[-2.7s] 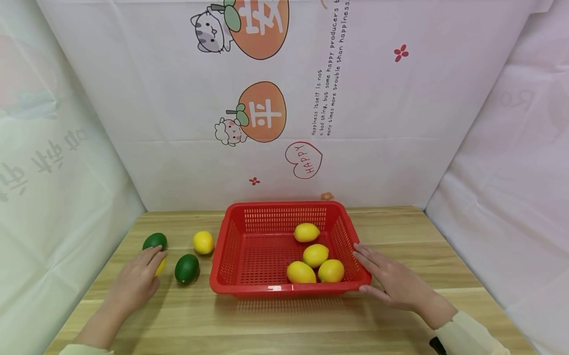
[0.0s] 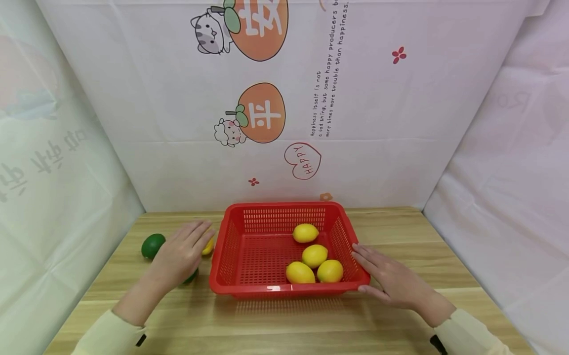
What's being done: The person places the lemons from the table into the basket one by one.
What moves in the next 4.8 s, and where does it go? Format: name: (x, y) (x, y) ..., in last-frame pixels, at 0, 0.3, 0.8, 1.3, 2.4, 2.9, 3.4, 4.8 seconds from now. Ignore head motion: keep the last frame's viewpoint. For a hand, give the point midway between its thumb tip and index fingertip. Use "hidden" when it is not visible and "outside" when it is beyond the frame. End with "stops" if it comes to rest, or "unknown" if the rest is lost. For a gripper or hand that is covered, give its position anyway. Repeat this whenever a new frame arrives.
yellow lemon: (203, 245) (208, 242) (224, 237) (240, 236) (250, 240) (250, 242) (250, 237) (250, 235)
left hand: (212, 238) (219, 237) (236, 237) (254, 237) (265, 244) (265, 245) (264, 244) (238, 231)

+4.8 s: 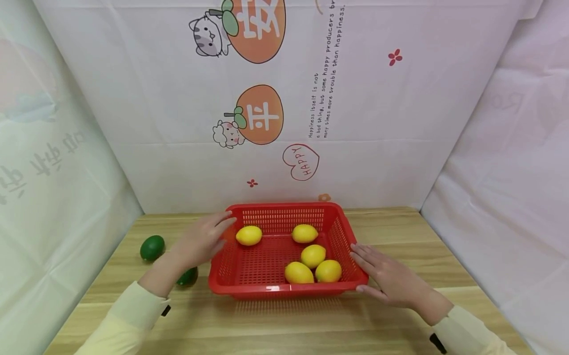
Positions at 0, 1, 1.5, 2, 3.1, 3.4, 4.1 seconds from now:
left hand: (237, 232) (210, 233) (203, 242) (200, 253) (204, 268) stops

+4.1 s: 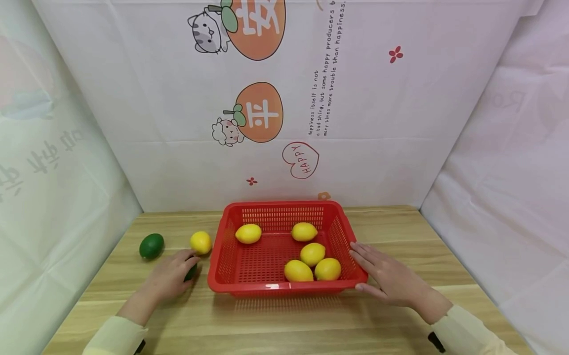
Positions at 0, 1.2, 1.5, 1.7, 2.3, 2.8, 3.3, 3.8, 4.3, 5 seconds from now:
green lemon: (185, 269) (185, 266) (184, 262) (184, 260) (187, 250) (192, 243) (203, 237) (218, 233) (232, 231) (249, 236)
left hand: (202, 269) (202, 265) (200, 261) (200, 258) (204, 246) (208, 239) (221, 233) (234, 231) (247, 230) (263, 236)

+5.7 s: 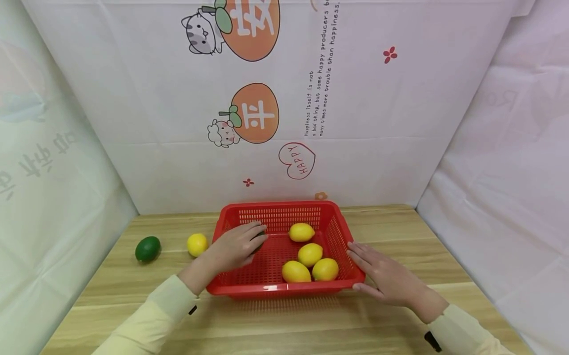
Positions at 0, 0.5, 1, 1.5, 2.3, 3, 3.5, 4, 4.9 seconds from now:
left hand: (269, 245) (272, 249) (273, 251) (273, 254) (272, 255) (268, 255) (264, 253) (257, 247) (227, 226)

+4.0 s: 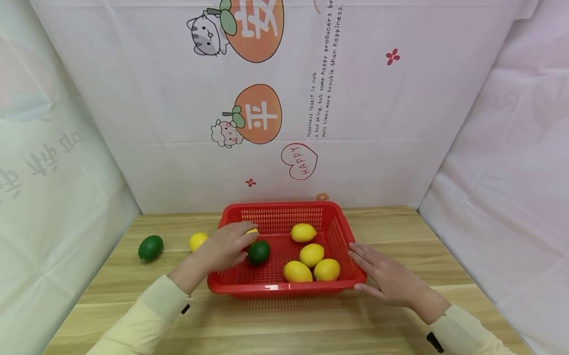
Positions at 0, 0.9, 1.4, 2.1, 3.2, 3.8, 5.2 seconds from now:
left hand: (260, 246) (230, 226) (217, 227) (214, 235) (218, 243) stops

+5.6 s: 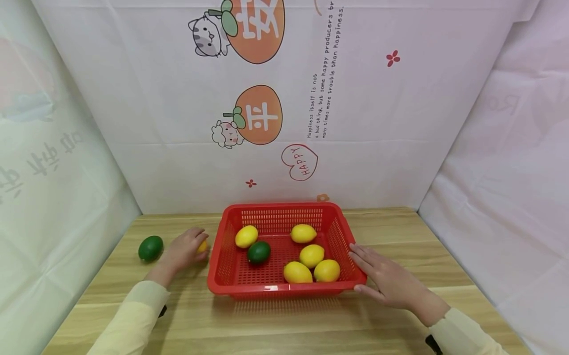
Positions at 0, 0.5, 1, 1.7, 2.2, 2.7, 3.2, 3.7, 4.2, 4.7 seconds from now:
yellow lemon: (198, 244) (196, 240) (194, 237) (194, 232) (202, 230) (216, 231) (237, 233) (253, 239) (262, 245) (268, 249)
left hand: (212, 243) (211, 240) (210, 237) (209, 232) (217, 230) (232, 231) (252, 235) (268, 242) (279, 249) (285, 253)

